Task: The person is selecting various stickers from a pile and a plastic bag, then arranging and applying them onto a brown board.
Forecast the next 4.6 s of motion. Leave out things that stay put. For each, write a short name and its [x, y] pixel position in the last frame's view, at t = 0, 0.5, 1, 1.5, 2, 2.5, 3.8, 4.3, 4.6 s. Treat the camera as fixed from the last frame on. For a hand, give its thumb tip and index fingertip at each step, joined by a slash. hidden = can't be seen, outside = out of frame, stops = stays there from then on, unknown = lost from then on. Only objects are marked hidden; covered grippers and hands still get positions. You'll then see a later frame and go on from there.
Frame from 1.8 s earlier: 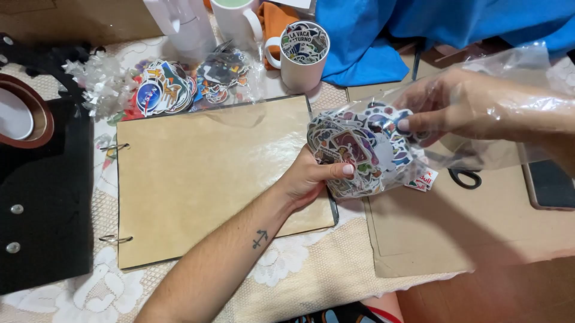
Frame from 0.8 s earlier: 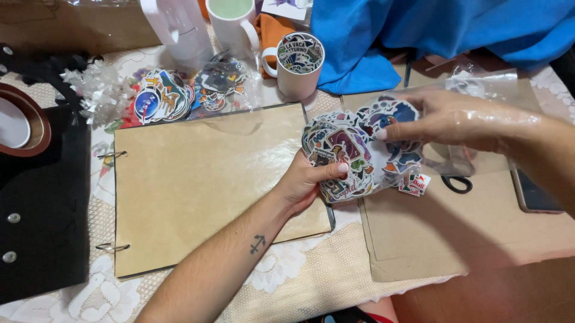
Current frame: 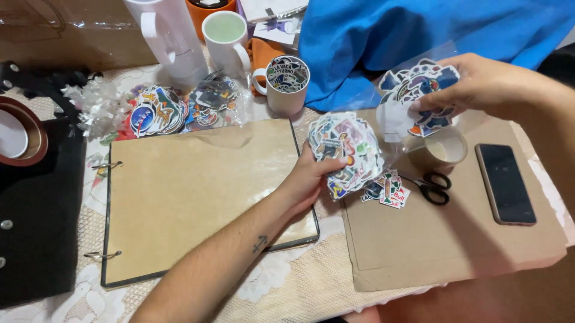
clear plastic bag of stickers: [346, 154] [366, 126] [359, 132] stops
stack of cartoon stickers: [419, 97] [448, 96] [506, 67] [249, 163] [230, 160] [224, 159] [231, 160] stops
left hand: [346, 162]/[330, 133] [371, 133]/[345, 104] [375, 169]/[354, 125] [198, 157]/[229, 158] [224, 155]/[230, 151] [231, 163]/[225, 148] [232, 162]/[226, 147] [237, 167]/[233, 152] [234, 167]/[229, 155]
right hand: [415, 107]/[414, 99] [442, 104]/[445, 93] [511, 101]/[509, 66] [238, 165]/[248, 155] [211, 164]/[223, 150] [211, 143]/[228, 133] outside unknown

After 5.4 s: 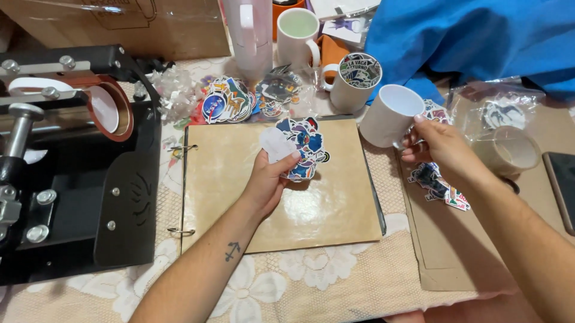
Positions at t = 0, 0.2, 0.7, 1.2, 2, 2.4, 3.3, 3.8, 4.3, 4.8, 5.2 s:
stack of cartoon stickers: [298, 149] [298, 150] [306, 168] [308, 169] [302, 174] [306, 176] [300, 174] [303, 172] [303, 173] [302, 174] [299, 169]
white mug with pale blue-white interior: [392, 116] [385, 110] [377, 104] stops
LOVE sticker: hidden hidden [292, 159] [287, 165] [288, 166] [286, 156] [308, 162] [349, 131] [397, 98] hidden hidden
black sticker: hidden hidden hidden hidden hidden hidden hidden hidden hidden [327, 161] [317, 174]
LOVE sticker: hidden hidden hidden hidden hidden hidden hidden hidden hidden [315, 164] [302, 165]
left hand: [298, 155]/[292, 136] [304, 154]/[294, 138] [319, 181]/[309, 157] [310, 178]/[301, 154] [307, 177]/[299, 154] [306, 183]/[299, 157] [308, 177]/[302, 151] [305, 175]/[300, 153] [305, 175]/[301, 154] [307, 174]/[301, 150] [305, 171]/[297, 149]
right hand: [416, 118]/[409, 139] [406, 118]/[408, 126] [310, 166]/[313, 138] [332, 163]/[336, 148] [302, 154]/[303, 140] [289, 151]/[286, 142] [329, 175]/[324, 181] [362, 146]/[362, 143] [412, 97]/[414, 92] [334, 183]/[330, 181] [342, 150]/[341, 143]

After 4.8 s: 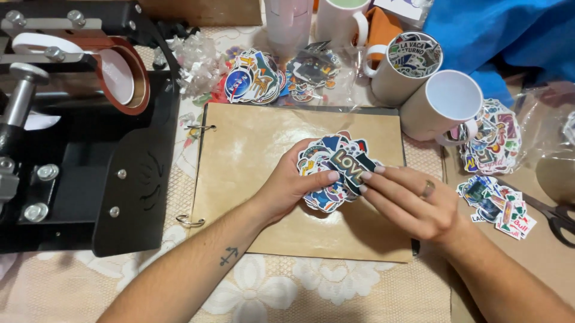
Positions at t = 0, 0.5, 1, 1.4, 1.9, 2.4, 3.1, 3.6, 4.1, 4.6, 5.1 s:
pink cartoon sticker: hidden [364, 153] [445, 107] hidden hidden hidden hidden hidden hidden hidden hidden
black sticker: [364, 164] [348, 176] [348, 173] [349, 170] [349, 166] [393, 114] hidden hidden hidden hidden hidden
LOVE sticker: [349, 165] [332, 163] [333, 165] [332, 163] [331, 160] [329, 161] [331, 158] [357, 138] [448, 93] hidden hidden
blue Stitch sticker: hidden hidden hidden hidden hidden hidden hidden [350, 167] [349, 165] [348, 164] [449, 91]
right hand: [371, 194]/[366, 190] [383, 152]/[383, 143] [459, 96]/[465, 90] [448, 96]/[455, 91] [365, 159]/[372, 144] [406, 122]/[407, 108] [340, 180]/[349, 157] [371, 147]/[368, 139] [470, 86]/[472, 77] [358, 165]/[359, 153] [467, 81]/[469, 77]

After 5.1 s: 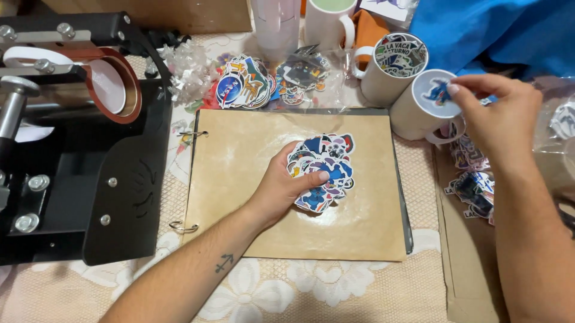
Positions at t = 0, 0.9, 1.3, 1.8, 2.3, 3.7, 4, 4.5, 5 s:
stack of cartoon stickers: [321, 172] [321, 172] [319, 172] [325, 179] [319, 188] stops
blue Stitch sticker: [336, 172] [339, 164] [348, 151] [370, 131] [328, 156] [342, 154] [328, 166] [328, 160] [353, 148]
left hand: [327, 176]/[318, 150] [327, 175]/[319, 144] [326, 173]/[317, 143] [328, 185]/[316, 165] [329, 175]/[320, 153] [314, 165]/[316, 150] [316, 172]/[323, 167] [319, 175]/[324, 164] [303, 159]/[308, 155]
right hand: [454, 81]/[456, 78] [352, 160]/[352, 152] [368, 146]/[367, 136] [389, 124]/[384, 117] [343, 164]/[351, 139] [355, 153]/[357, 130] [339, 163]/[345, 152] [330, 172]/[333, 167] [362, 145]/[363, 150]

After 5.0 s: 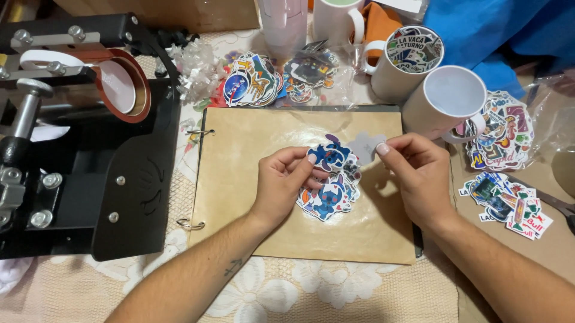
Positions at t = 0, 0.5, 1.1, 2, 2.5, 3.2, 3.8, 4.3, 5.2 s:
blue Stitch sticker: [366, 147] [448, 102] hidden hidden hidden hidden hidden hidden hidden
dark blue Stitch sticker: [330, 156] [330, 154] [344, 161] [461, 96] hidden hidden hidden hidden hidden
Stitch sticker with hearts: [327, 197] [327, 197] [327, 197] [327, 197] [330, 191] [335, 166] [311, 142] [320, 149] [324, 147]
blue Stitch sticker with purple ears: hidden hidden hidden hidden hidden [329, 188] [336, 176] [338, 167] [336, 148]
left hand: [314, 159]/[320, 154] [316, 161]/[310, 156] [329, 172]/[333, 167] [313, 158]/[319, 152] [307, 156]/[319, 151] [326, 163]/[324, 153] [305, 151]/[302, 136] [323, 163]/[315, 135] [313, 149]/[320, 141]
right hand: [375, 145]/[376, 150] [461, 98]/[463, 91] [356, 157]/[349, 158] [473, 74]/[477, 69] [327, 210]/[326, 178] [339, 181]/[343, 151] [343, 172]/[343, 160] [348, 160]/[345, 145] [343, 146]/[356, 134]

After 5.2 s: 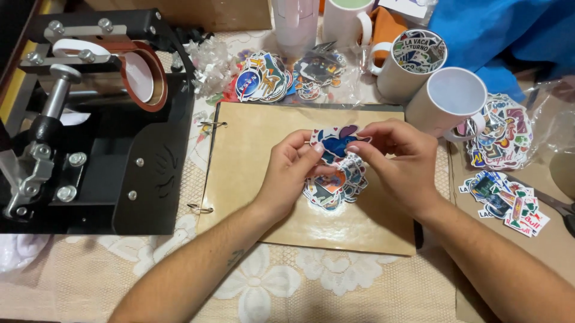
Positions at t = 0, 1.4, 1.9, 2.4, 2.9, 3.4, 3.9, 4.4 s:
Stitch sticker with hearts: [329, 142] [314, 145] [320, 148] [305, 138] [307, 140] hidden hidden hidden
blue Stitch sticker with purple ears: [341, 143] [318, 147] hidden hidden hidden hidden hidden hidden
large white-backed cartoon sticker: hidden hidden hidden [331, 177] [360, 147] [351, 160] [320, 144] [318, 145]
left hand: [318, 144]/[325, 138] [310, 145]/[315, 138] [313, 142]/[323, 132] [302, 135]/[309, 126] [300, 139]/[309, 121] [344, 177]/[344, 153] [316, 144]/[318, 144] [318, 146]/[321, 146]
right hand: [348, 141]/[360, 130] [351, 150]/[347, 152] [330, 166]/[329, 151] [326, 190]/[327, 163] [373, 121]/[371, 148] [357, 134]/[350, 152] [332, 161]/[336, 143] [338, 160]/[340, 151]

